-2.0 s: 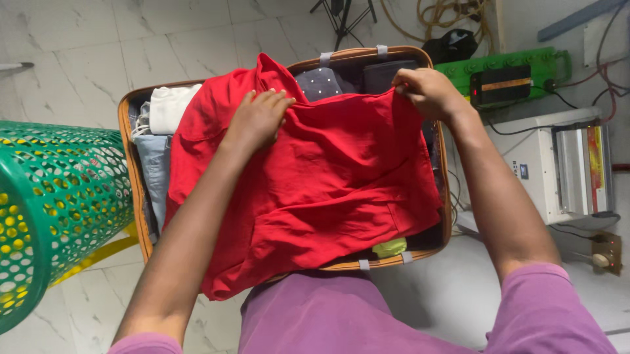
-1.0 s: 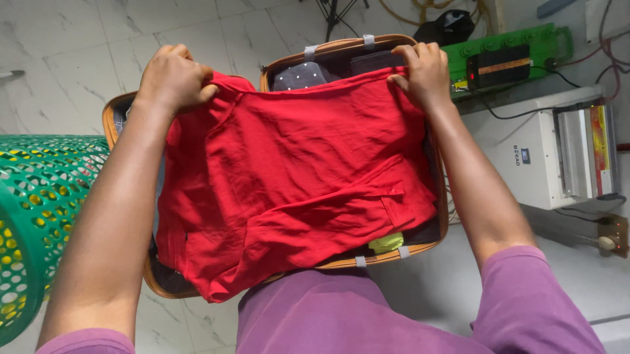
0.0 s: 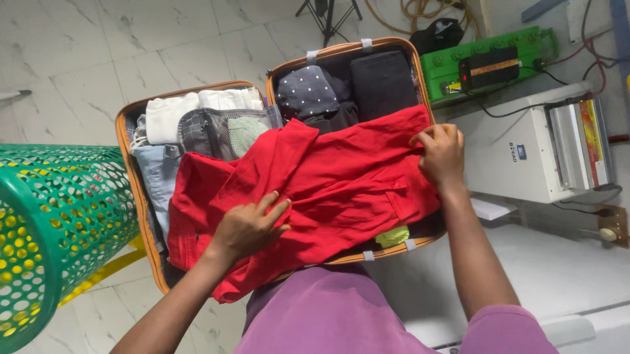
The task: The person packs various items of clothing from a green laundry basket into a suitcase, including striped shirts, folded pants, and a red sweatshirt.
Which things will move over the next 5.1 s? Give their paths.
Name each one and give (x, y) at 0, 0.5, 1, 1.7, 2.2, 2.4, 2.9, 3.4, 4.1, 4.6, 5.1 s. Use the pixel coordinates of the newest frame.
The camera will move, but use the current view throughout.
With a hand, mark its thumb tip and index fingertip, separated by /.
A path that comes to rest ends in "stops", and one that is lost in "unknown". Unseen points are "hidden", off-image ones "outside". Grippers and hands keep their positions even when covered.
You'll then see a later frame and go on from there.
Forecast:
red sweatshirt: (300, 197) (290, 208) (271, 226) (243, 247) (249, 249) (262, 237) (285, 208) (308, 205) (326, 212) (324, 218) (302, 227)
left hand: (284, 225)/(280, 201) (232, 192)/(225, 191) (204, 217)/(213, 204) (175, 202)/(176, 198) (238, 283)/(230, 253) (273, 293)/(274, 264) (245, 191)/(243, 190) (253, 177)/(245, 168) (393, 138)/(390, 122) (395, 148)/(398, 132) (299, 167)/(317, 171)
right hand: (423, 147)/(413, 143) (292, 129)/(299, 127) (312, 215)/(314, 206) outside (315, 335)/(325, 324) (311, 292)/(327, 281) (387, 145)/(394, 139) (407, 150)/(419, 144) (404, 212)/(436, 213) (406, 214)/(422, 201) (376, 264)/(365, 245)

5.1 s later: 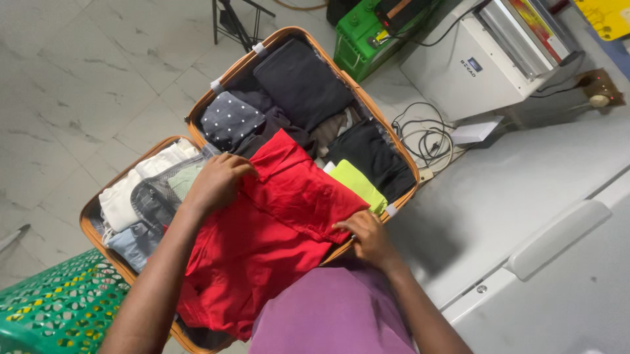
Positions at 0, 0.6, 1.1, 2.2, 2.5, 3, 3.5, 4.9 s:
red sweatshirt: (266, 231) (264, 228) (263, 238) (264, 235) (263, 229) (263, 221) (277, 205) (284, 202)
left hand: (236, 179)/(254, 174) (275, 156)/(270, 153) (297, 167)/(283, 161) (274, 151)/(256, 147) (241, 175)/(237, 169) (279, 147)/(264, 125) (285, 115)/(284, 100) (263, 142)/(255, 125)
right hand: (358, 235)/(339, 222) (326, 194)/(335, 176) (311, 158)/(309, 155) (310, 196)/(308, 179) (296, 208)/(295, 201) (340, 198)/(352, 184) (364, 186)/(367, 178) (353, 203)/(357, 201)

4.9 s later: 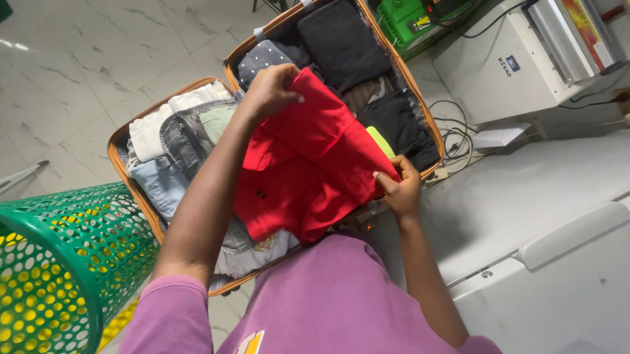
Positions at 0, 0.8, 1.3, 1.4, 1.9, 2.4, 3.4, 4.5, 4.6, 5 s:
red sweatshirt: (310, 162) (285, 184) (290, 189) (290, 190) (291, 198) (295, 193) (290, 191) (285, 196) (286, 199) (289, 201)
left hand: (299, 102)/(293, 83) (273, 206)/(265, 204) (277, 198)/(289, 200) (279, 199)/(290, 200) (273, 141)/(248, 127) (285, 135)/(275, 128) (256, 140)/(240, 127) (286, 208)/(291, 204) (286, 212)/(293, 207) (295, 220)/(294, 211)
right hand: (377, 173)/(382, 171) (310, 183)/(327, 159) (309, 159)/(294, 149) (296, 161)/(287, 158) (302, 168)/(301, 166) (301, 145)/(301, 148) (314, 161)/(312, 155) (303, 212)/(286, 162) (307, 215)/(284, 167) (326, 215)/(295, 174)

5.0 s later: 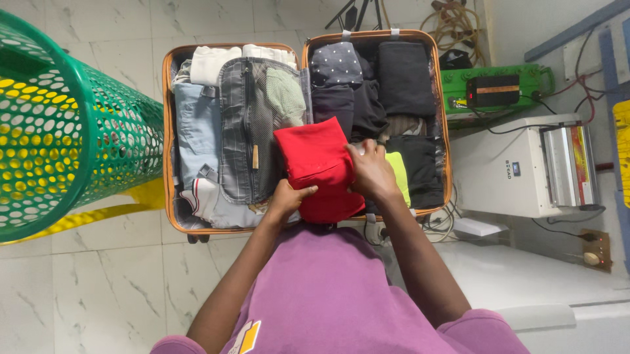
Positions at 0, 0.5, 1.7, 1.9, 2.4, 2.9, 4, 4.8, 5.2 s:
red sweatshirt: (320, 169) (325, 198) (434, 126) (425, 105) (417, 104) (409, 124) (399, 122) stops
grey mesh suitcase divider flap: (256, 128) (256, 128) (256, 128) (256, 128) (256, 128) (256, 128) (277, 97) (327, 105) (327, 105)
pale green folded garment: hidden hidden hidden hidden hidden hidden (239, 133) (264, 144) (243, 156)
left hand: (316, 189)/(315, 183) (325, 173)/(322, 166) (443, 99)/(435, 83) (433, 120)/(438, 92) (410, 130)/(417, 98) (401, 139)/(408, 113) (299, 129)/(293, 122) (261, 151)/(240, 144) (248, 175)/(240, 164)
right hand: (349, 193)/(340, 145) (328, 212)/(316, 188) (423, 132)/(416, 129) (410, 119)/(403, 118) (413, 112)/(426, 96) (407, 118)/(423, 110) (275, 143)/(295, 114) (281, 149)/(289, 124) (266, 151)/(244, 132)

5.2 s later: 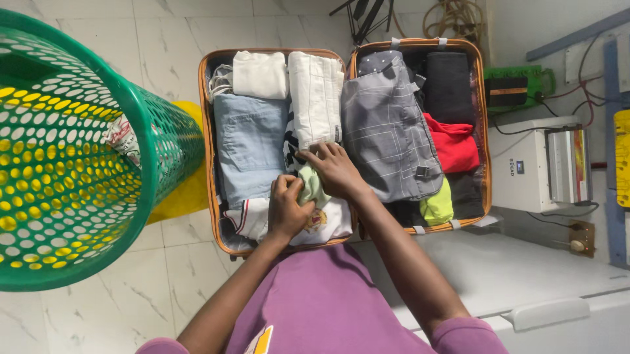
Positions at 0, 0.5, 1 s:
pale green folded garment: (312, 184) (338, 204) (418, 202)
left hand: (309, 199)/(300, 188) (322, 196)/(314, 180) (410, 191)/(409, 184)
right hand: (323, 172)/(301, 153) (339, 215)/(328, 191) (412, 211)/(406, 191)

